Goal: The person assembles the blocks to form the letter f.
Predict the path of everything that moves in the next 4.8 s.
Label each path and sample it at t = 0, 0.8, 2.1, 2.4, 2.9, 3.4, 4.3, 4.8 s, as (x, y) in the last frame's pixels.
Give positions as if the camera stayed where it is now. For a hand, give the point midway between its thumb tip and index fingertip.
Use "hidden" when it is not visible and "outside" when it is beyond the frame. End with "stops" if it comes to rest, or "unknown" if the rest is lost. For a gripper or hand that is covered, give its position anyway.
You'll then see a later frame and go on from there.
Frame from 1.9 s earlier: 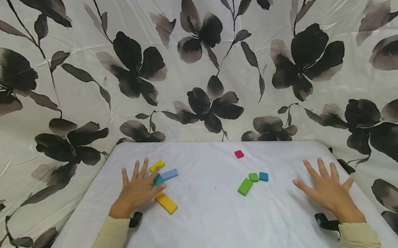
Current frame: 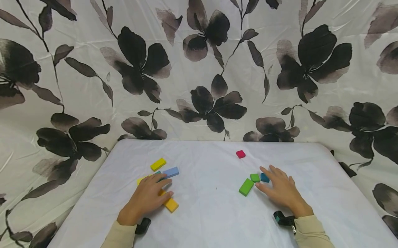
long orange-yellow block: (169, 202) (169, 202) (170, 201) (171, 201) (173, 200) (174, 200) (181, 198) (188, 196)
left hand: (167, 186) (166, 190) (169, 197) (170, 197) (173, 195) (175, 194) (179, 189) (185, 187)

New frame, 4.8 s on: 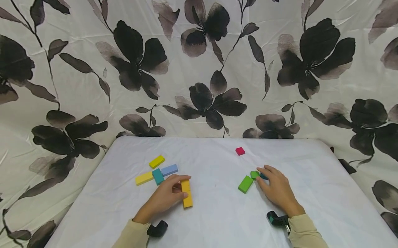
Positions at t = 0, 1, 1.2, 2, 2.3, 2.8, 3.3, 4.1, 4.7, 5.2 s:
long orange-yellow block: (187, 194) (207, 190) (211, 190) (216, 194) (217, 196) (218, 198) stops
left hand: (184, 184) (204, 180) (207, 180) (212, 183) (213, 185) (215, 187) stops
right hand: (251, 172) (237, 175) (234, 177) (221, 185) (218, 185) (215, 188) (214, 189) stops

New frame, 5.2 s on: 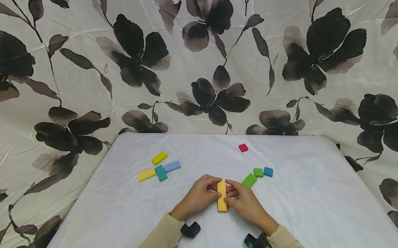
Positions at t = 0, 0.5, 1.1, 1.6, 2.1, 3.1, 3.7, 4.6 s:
left hand: (216, 186) (216, 186) (215, 186) (215, 188) (215, 188) (215, 188) (203, 176) (156, 158)
right hand: (219, 188) (217, 198) (217, 202) stops

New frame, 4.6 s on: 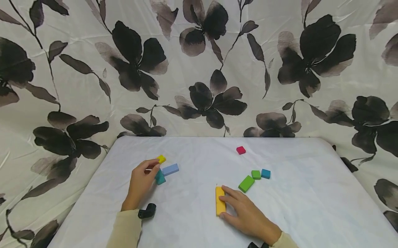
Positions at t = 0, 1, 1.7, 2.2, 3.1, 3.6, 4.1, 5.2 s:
pale yellow block: (146, 178) (146, 178) (146, 178) (146, 177) (146, 177) (144, 177) (145, 176) (159, 173)
left hand: (154, 161) (136, 169) (139, 173) (141, 176) (142, 176) (140, 176) (142, 172) (156, 167)

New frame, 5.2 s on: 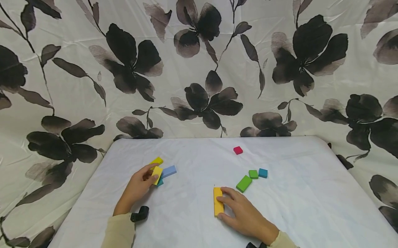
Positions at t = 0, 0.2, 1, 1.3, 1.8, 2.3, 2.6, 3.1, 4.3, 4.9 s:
pale yellow block: (156, 176) (157, 174) (167, 175) (174, 175) (182, 177) (188, 176) (193, 177) (202, 176) (213, 176) (215, 176)
left hand: (153, 169) (153, 168) (163, 170) (169, 171) (177, 174) (182, 174) (187, 174) (197, 173) (208, 173) (210, 174)

